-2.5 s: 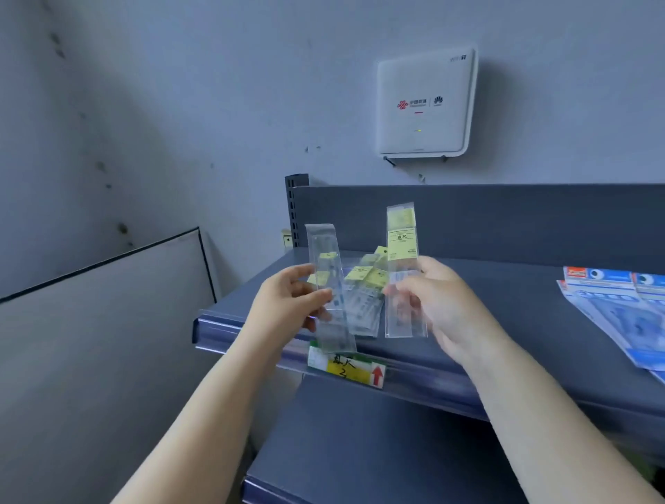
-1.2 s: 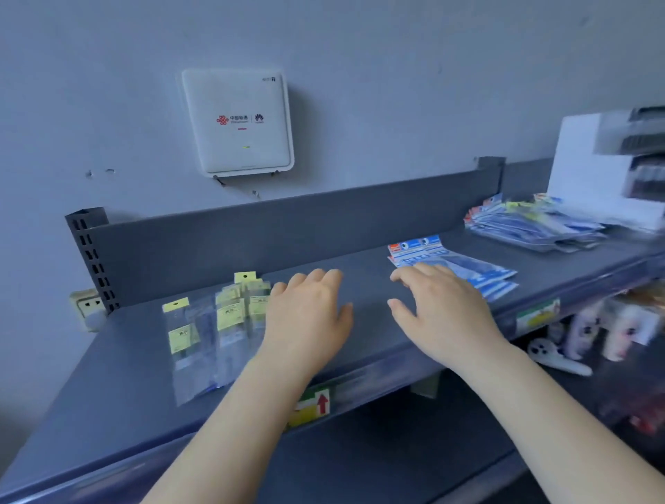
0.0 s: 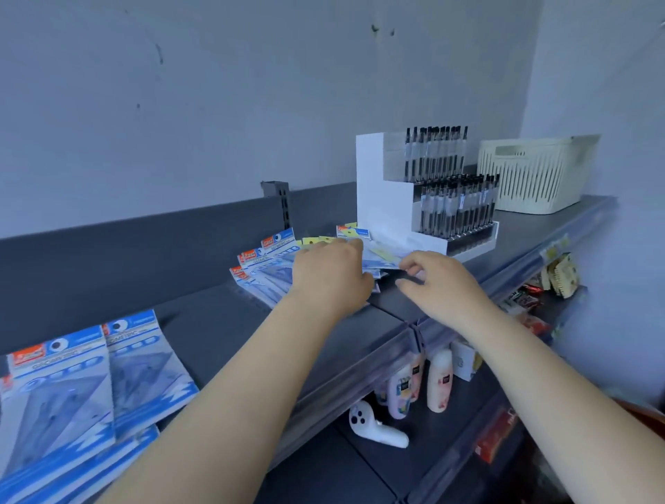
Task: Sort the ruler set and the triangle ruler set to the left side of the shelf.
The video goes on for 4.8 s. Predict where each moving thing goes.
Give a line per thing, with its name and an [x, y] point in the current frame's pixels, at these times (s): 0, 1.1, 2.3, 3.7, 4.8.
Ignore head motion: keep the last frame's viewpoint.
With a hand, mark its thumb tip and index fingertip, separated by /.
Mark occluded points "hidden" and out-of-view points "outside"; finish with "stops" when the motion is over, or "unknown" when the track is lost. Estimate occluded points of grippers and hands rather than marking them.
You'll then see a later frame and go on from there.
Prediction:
blue triangle ruler set pack: hidden [350, 241] [91, 384] stops
clear ruler with yellow label: [380, 253] [408, 230] outside hidden hidden
left hand: [363, 264]/[354, 249] [346, 253]/[344, 247] unknown
right hand: [398, 277]/[395, 263] [416, 248]/[410, 228] outside unknown

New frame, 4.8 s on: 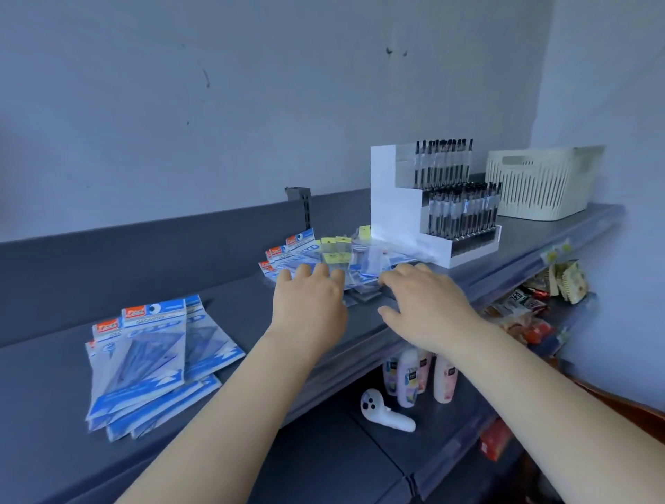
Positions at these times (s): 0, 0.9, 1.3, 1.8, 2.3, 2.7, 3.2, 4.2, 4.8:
clear ruler with yellow label: hidden [340, 259] [315, 259] [309, 197] outside hidden hidden hidden hidden
purple ruler in clear sleeve: hidden [383, 260] [375, 252] [353, 217] [48, 330] outside outside hidden hidden
left hand: [339, 291]/[333, 272] [355, 273]/[326, 278] [298, 269]/[294, 268] [309, 239]/[302, 229] outside unknown
right hand: [375, 296]/[374, 269] [377, 274]/[390, 263] [394, 256]/[386, 249] [354, 249]/[360, 243] [45, 426]/[57, 395] outside outside outside [215, 399]/[226, 339]

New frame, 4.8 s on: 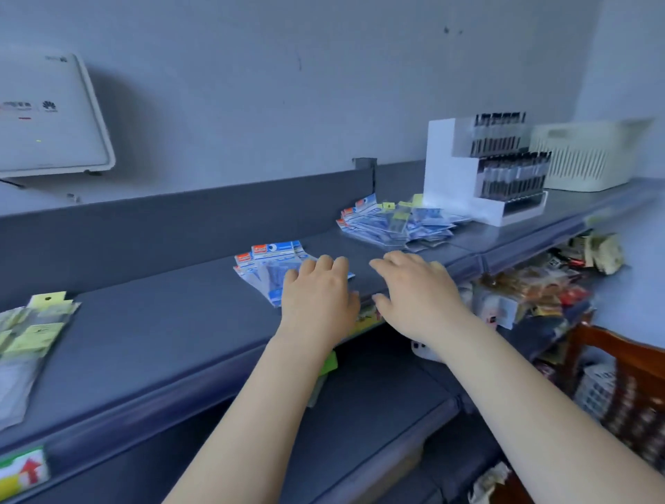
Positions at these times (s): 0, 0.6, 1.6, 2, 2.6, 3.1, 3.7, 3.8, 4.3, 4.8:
clear ruler with yellow label: [409, 219] [409, 219] [399, 221] [401, 217] [415, 202] [415, 190] [347, 216] [325, 221] [157, 282] outside
blue triangle ruler set pack: hidden [448, 213] [432, 221] [434, 218] [449, 219] [455, 220] [374, 213] [355, 215] [295, 272] [295, 272]
left hand: [352, 285]/[341, 258] [451, 244]/[437, 227] [404, 226]/[389, 224] [394, 222]/[396, 221] [407, 216]/[408, 213] [419, 216]/[419, 209] [358, 253]/[357, 248] [339, 260]/[336, 256] [181, 333]/[165, 331] outside
right hand: [368, 286]/[366, 253] [465, 247]/[462, 223] [444, 228]/[442, 210] [460, 228]/[454, 222] [468, 226]/[471, 218] [470, 222]/[470, 213] [404, 226]/[396, 218] [385, 228]/[385, 220] [261, 275]/[254, 257] [58, 336]/[58, 317]

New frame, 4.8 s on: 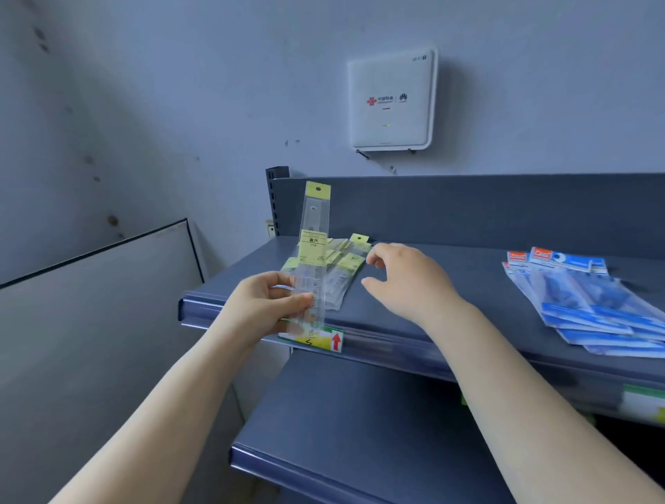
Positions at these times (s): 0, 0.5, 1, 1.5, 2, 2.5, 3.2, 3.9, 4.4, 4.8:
clear ruler with yellow label: [312, 260] [281, 231] [284, 267] hidden hidden hidden hidden hidden hidden hidden
left hand: [313, 297]/[306, 291] [280, 254]/[274, 250] [294, 256]/[292, 237] [372, 254]/[375, 230] [632, 307]/[628, 270] outside outside outside outside outside
right hand: [364, 268]/[365, 255] [323, 254]/[328, 248] [318, 244]/[328, 238] [396, 247]/[412, 234] outside outside outside outside outside outside

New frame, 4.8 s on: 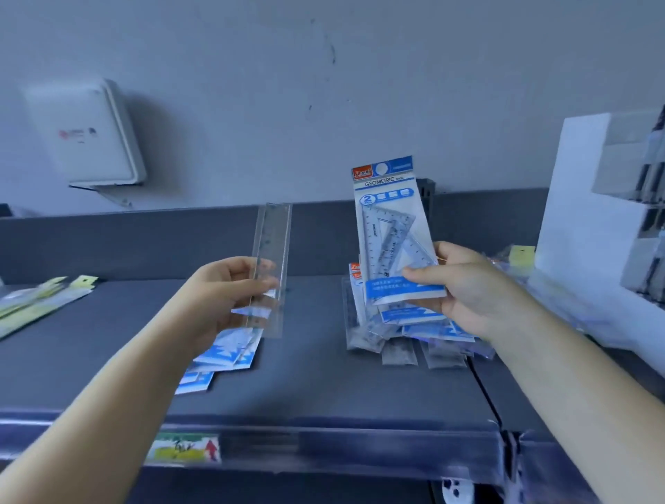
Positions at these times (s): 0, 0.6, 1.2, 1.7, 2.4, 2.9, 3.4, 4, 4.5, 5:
clear ruler in plain sleeve: [269, 270] [21, 315] outside outside hidden hidden hidden hidden hidden hidden
blue triangle ruler set pack: [396, 231] [202, 329] stops
left hand: [276, 286]/[281, 273] [32, 340]/[38, 324] outside outside outside outside [126, 346]/[154, 310] [347, 353]/[356, 319] [395, 324]/[397, 295] [397, 317]/[409, 308]
right hand: [399, 274]/[397, 254] [176, 318]/[249, 264] outside outside outside outside/[14, 299] [131, 364]/[171, 332] [386, 388]/[416, 358] [452, 338]/[465, 317] [440, 326]/[454, 306]

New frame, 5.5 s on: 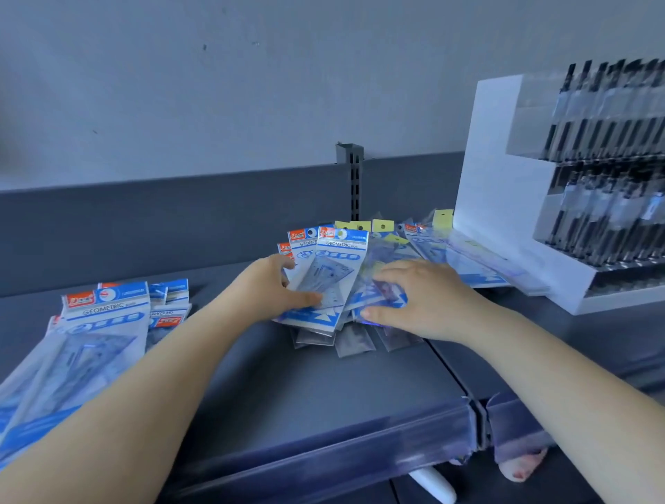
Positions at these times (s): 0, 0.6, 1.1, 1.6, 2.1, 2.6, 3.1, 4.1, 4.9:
blue triangle ruler set pack: [326, 279] [334, 268] [355, 276] [322, 236] [126, 259] [57, 361] stops
purple ruler in clear sleeve: [376, 291] [372, 315] [375, 320] [376, 261] [188, 324] outside outside hidden hidden
left hand: [322, 294]/[297, 264] [312, 284]/[311, 274] [331, 290]/[326, 276] [305, 274]/[287, 256] [67, 317]/[47, 292] outside outside outside [304, 365]/[314, 301]
right hand: [355, 307]/[368, 280] [365, 327]/[383, 288] [393, 323]/[398, 325] [374, 327]/[379, 293] [189, 401]/[182, 371] outside outside outside [333, 408]/[358, 337]

